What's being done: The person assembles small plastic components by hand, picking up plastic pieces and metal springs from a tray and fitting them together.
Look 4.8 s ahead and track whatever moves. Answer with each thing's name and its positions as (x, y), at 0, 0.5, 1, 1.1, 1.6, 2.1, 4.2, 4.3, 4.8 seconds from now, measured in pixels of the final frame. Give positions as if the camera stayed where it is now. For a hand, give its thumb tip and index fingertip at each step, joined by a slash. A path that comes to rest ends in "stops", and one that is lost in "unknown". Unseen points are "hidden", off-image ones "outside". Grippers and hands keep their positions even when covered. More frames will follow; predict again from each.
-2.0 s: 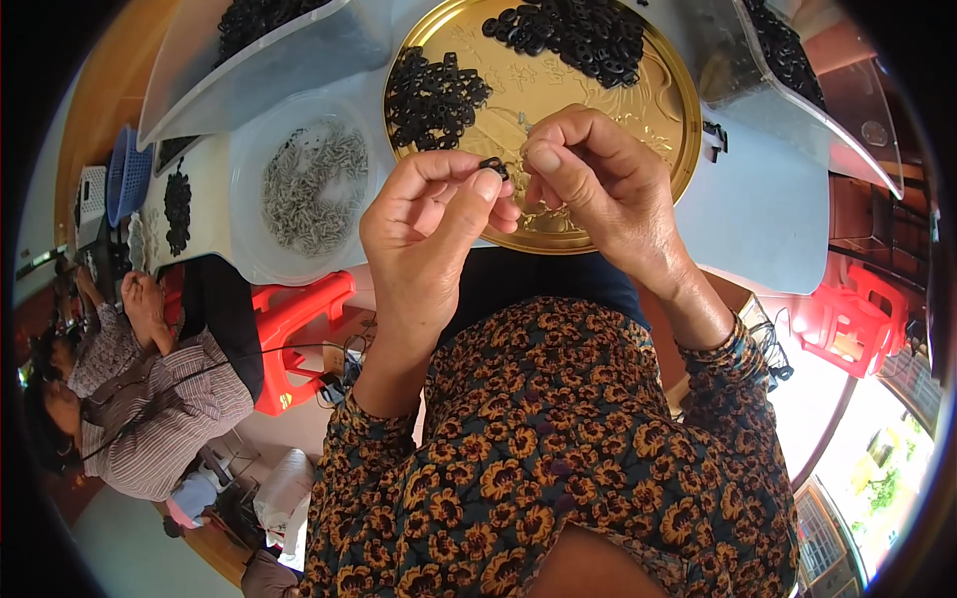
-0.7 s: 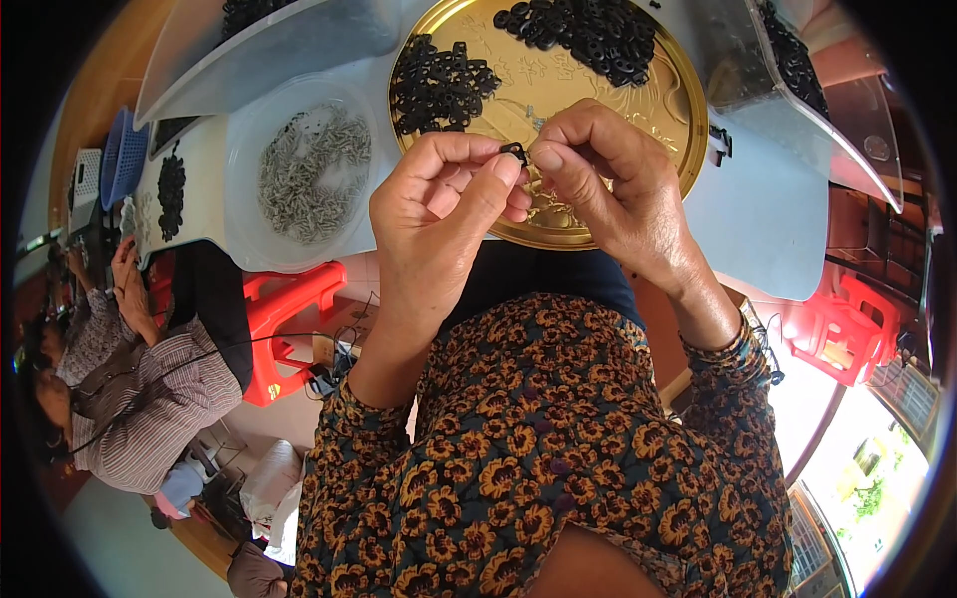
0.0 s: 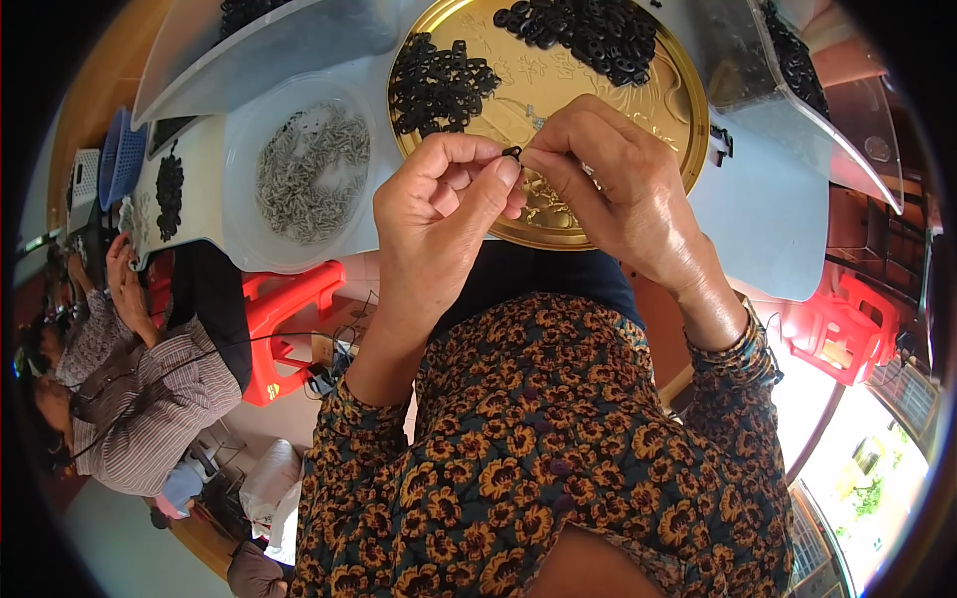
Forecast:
right hand: (540, 163)/(548, 148) (543, 145)/(540, 141) stops

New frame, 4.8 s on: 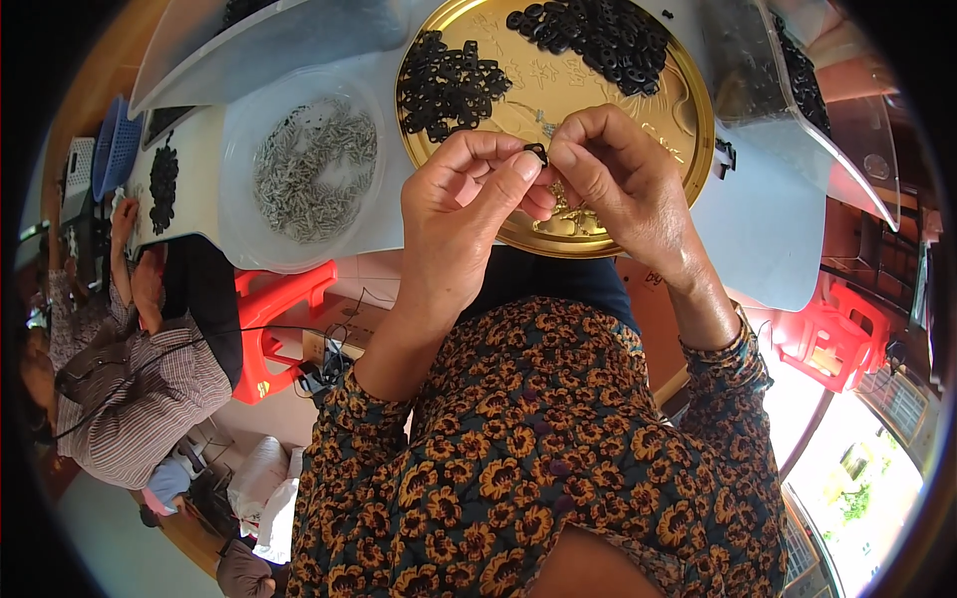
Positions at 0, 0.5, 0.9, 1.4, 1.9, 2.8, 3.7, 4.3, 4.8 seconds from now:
small black plastic frame piece: (535, 152) (545, 162) (541, 157) (532, 155) (544, 165) (533, 159) (530, 163) (538, 167) (549, 179)
left hand: (528, 161)/(530, 154) (537, 172)/(540, 161) (541, 167)/(540, 161) (525, 160)/(530, 156) (536, 171)/(537, 166) (528, 166)/(527, 158) (524, 169)/(526, 166) (530, 175)/(529, 168) (545, 186)/(544, 184)
right hand: (557, 156)/(557, 150) (562, 167)/(566, 156) (555, 155)/(569, 151) (579, 137)/(573, 132) (567, 168)/(570, 158) (568, 164)/(569, 146) (560, 167)/(564, 160) (564, 173)/(573, 161) (574, 190)/(587, 176)

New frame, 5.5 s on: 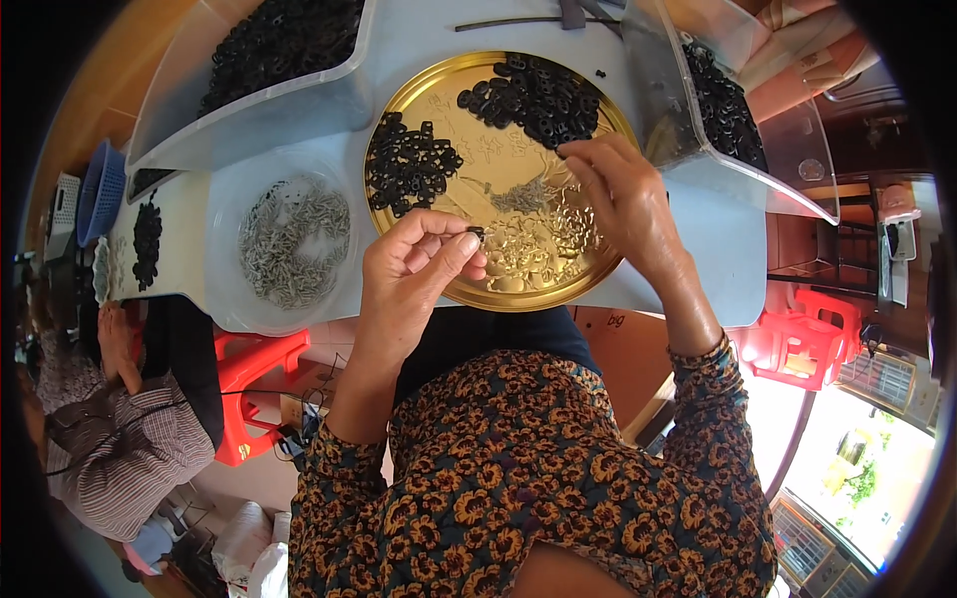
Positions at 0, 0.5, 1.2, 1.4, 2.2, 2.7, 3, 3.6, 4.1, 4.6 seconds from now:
small black plastic frame piece: (476, 233) (459, 237) (466, 227) (465, 218) (475, 232) (465, 227) (458, 223) (455, 227) (460, 230) (478, 231)
black oval plastic housing: hidden hidden (524, 137) (524, 164) (501, 210) (501, 214) (500, 214) (493, 232) (499, 224) (511, 221)
small metal spring: hidden hidden hidden hidden (491, 232) (480, 228) (474, 222) (470, 226) (474, 229) hidden
left hand: (468, 237)/(468, 230) (453, 245)/(451, 235) (460, 237)/(461, 222) (457, 228)/(461, 210) (465, 238)/(469, 221) (457, 236)/(461, 215) (450, 232)/(454, 212) (450, 237)/(447, 216) (451, 241)/(452, 220) (467, 237)/(467, 221)
right hand: (574, 171)/(571, 157) (565, 159)/(561, 143) (541, 152)/(528, 138) (537, 168)/(521, 136) (513, 219)/(494, 190) (513, 222)/(501, 193) (516, 226)/(507, 197) (512, 238)/(500, 209) (521, 236)/(514, 208) (520, 238)/(510, 206)

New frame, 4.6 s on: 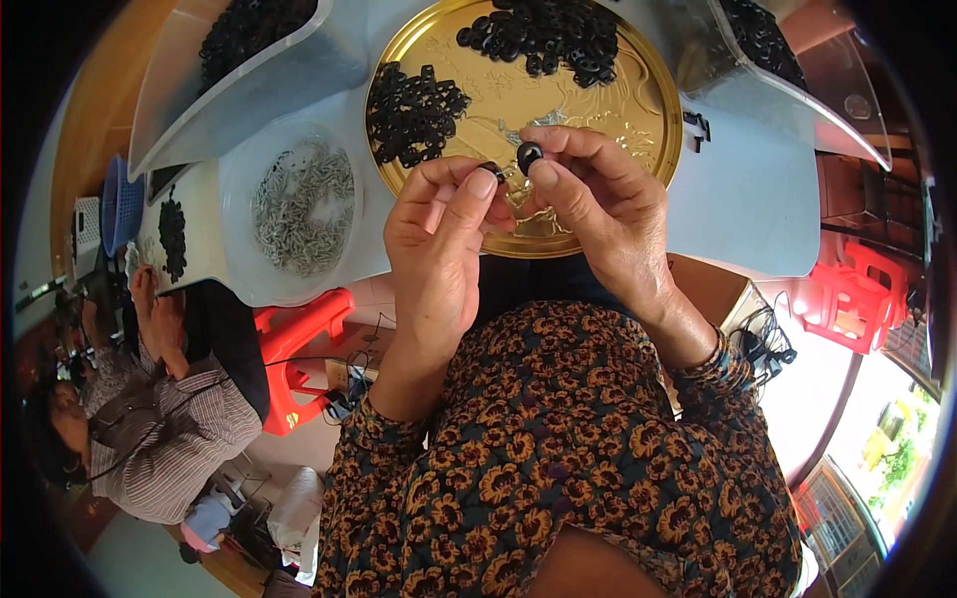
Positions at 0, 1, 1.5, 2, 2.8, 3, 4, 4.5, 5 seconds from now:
black oval plastic housing: (529, 157) (514, 158) (507, 162) (502, 165) (471, 205) (481, 196) hidden hidden hidden
left hand: (479, 179)/(480, 162) (483, 179)/(481, 163) (485, 181)/(486, 171) (486, 186)/(487, 179) (489, 214)/(495, 184) (497, 209)/(502, 174) unknown
right hand: (541, 176)/(527, 141) (530, 175)/(524, 140) (529, 172)/(520, 141) (527, 167)/(515, 148) (503, 194)/(481, 141) (519, 188)/(495, 134) (606, 101)/(600, 90) (620, 95)/(620, 86) (620, 100)/(624, 94)

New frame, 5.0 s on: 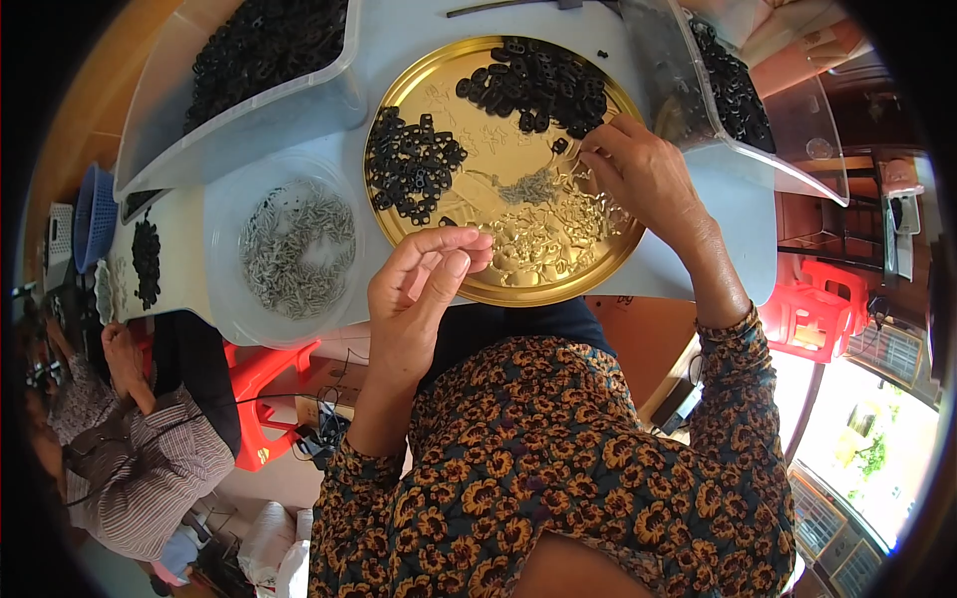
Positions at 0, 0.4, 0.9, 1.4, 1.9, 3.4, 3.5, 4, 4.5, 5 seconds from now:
black oval plastic housing: hidden hidden (518, 150) (515, 162) (510, 164) (490, 182) (491, 181) (453, 155) (439, 211) (441, 226)
left hand: (461, 256)/(472, 233) (480, 245)/(494, 224) (484, 234)/(498, 214) (489, 236)/(504, 222) (496, 186)/(499, 164) (486, 198)/(479, 163) (486, 195)/(483, 165) (457, 173)/(447, 146) (435, 222)/(429, 200) (432, 235)/(433, 215)
right hand: (593, 155)/(596, 149) (568, 151)/(568, 138) (526, 159)/(528, 140) (523, 168)/(530, 159) (523, 180)/(513, 146) (507, 199)/(507, 179) (507, 198)/(507, 180) (483, 159)/(479, 143) (536, 162)/(541, 153) (589, 222)/(602, 216)

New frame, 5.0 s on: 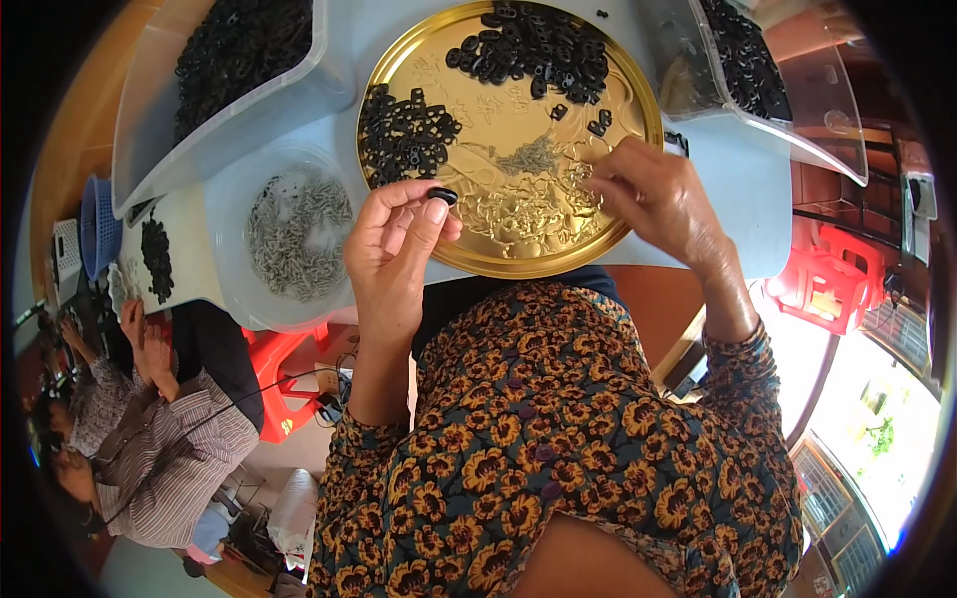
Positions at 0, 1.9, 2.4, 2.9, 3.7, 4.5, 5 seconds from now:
black oval plastic housing: (441, 196) (455, 188) (458, 191) (462, 185) (501, 164) (496, 160) (473, 153)
small metal pin: hidden hidden hidden hidden (533, 147) (523, 148) (575, 139)
left hand: (433, 206)/(433, 185) (448, 198)/(448, 180) (451, 201)/(450, 183) (456, 194)/(451, 177) (496, 176)/(493, 149) (497, 180)/(494, 143) (469, 171)/(466, 150)
right hand: (597, 184)/(610, 178) (607, 169)/(611, 162) (577, 185)/(579, 178) (588, 175)/(586, 170) (554, 149)/(538, 142) (546, 136)/(526, 145) (596, 132)/(578, 132)

